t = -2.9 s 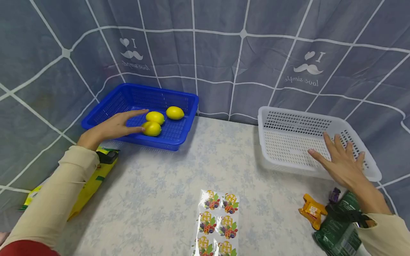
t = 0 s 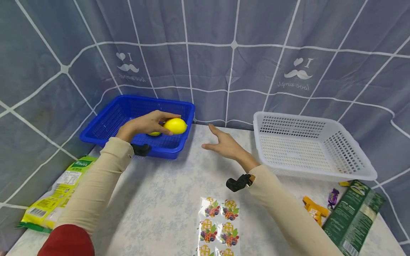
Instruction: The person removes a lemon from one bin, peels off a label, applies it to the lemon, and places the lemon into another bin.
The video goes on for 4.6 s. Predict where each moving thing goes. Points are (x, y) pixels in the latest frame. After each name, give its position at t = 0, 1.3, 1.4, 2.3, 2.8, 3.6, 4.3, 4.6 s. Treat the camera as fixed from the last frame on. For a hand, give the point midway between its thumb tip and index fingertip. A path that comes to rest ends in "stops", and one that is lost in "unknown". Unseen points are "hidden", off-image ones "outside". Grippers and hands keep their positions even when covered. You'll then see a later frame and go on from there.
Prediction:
yellow lemon: (176, 127) (222, 148) (221, 151) (222, 157) (221, 164) stops
sheet of fruit stickers: (218, 232) (218, 232) (218, 232) (218, 232) (218, 232) (219, 218) (223, 201) (223, 200)
fruit label sticker: (211, 208) (211, 208) (211, 208) (211, 208) (211, 208) (213, 192) (217, 176) (216, 176)
fruit label sticker: (230, 210) (230, 210) (230, 210) (230, 210) (230, 210) (233, 195) (236, 179) (236, 179)
left hand: (174, 126) (220, 149) (220, 153) (219, 157) (220, 157) (221, 156) (214, 170) (214, 170)
right hand: (204, 134) (221, 147) (219, 150) (234, 166) (223, 205) (227, 195) (232, 179) (233, 179)

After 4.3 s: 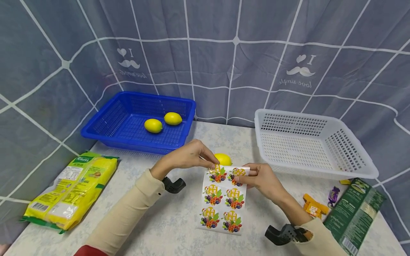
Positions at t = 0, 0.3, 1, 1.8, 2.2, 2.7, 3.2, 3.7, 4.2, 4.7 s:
yellow lemon: (222, 160) (222, 160) (222, 160) (222, 160) (222, 160) (222, 164) (218, 172) stops
sheet of fruit stickers: (224, 198) (223, 197) (219, 213) (217, 224) stops
fruit label sticker: (237, 176) (237, 176) (232, 188) (229, 202) stops
right hand: (233, 176) (233, 176) (227, 188) (227, 185) (224, 160) (219, 164) (216, 171) (218, 171) (218, 172) (220, 173)

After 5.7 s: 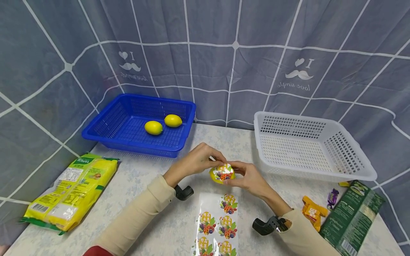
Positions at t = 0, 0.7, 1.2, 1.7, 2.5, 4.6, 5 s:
yellow lemon: (222, 174) (226, 170) (231, 164) (230, 163) (228, 159) (281, 161) (280, 161)
fruit label sticker: (223, 172) (226, 169) (231, 163) (231, 163) (228, 157) (283, 161) (282, 161)
left hand: (223, 165) (225, 165) (230, 162) (231, 163) (226, 158) (282, 160) (280, 159)
right hand: (221, 173) (226, 169) (230, 162) (230, 162) (258, 158) (367, 161) (368, 163)

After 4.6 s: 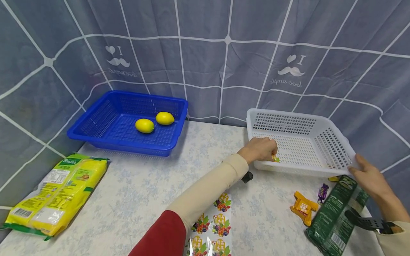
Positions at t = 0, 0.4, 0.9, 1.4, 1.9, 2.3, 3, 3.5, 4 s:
left hand: (274, 157) (272, 156) (266, 143) (219, 133) (170, 114) (144, 110) (142, 124) (145, 125) unknown
right hand: (355, 157) (356, 158) (356, 159) (336, 150) (262, 126) (197, 128) (174, 135) (173, 135) unknown

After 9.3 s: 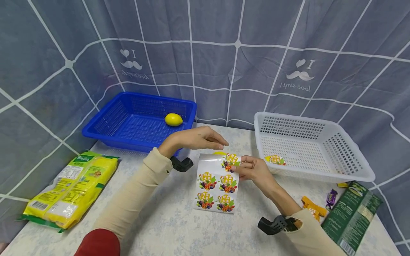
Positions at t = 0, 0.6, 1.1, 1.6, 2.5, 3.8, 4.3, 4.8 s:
sheet of fruit stickers: (217, 182) (217, 182) (216, 178) (218, 176) (214, 209) stops
fruit label sticker: (231, 163) (229, 162) (229, 155) (230, 156) (228, 141) (227, 145) (228, 149) (229, 150)
left hand: (225, 147) (229, 156) (229, 148) (230, 147) (224, 138) (223, 142) (223, 145) (225, 145)
right hand: (233, 166) (231, 165) (229, 172) (231, 174) (225, 189) (217, 161) (220, 153) (222, 151)

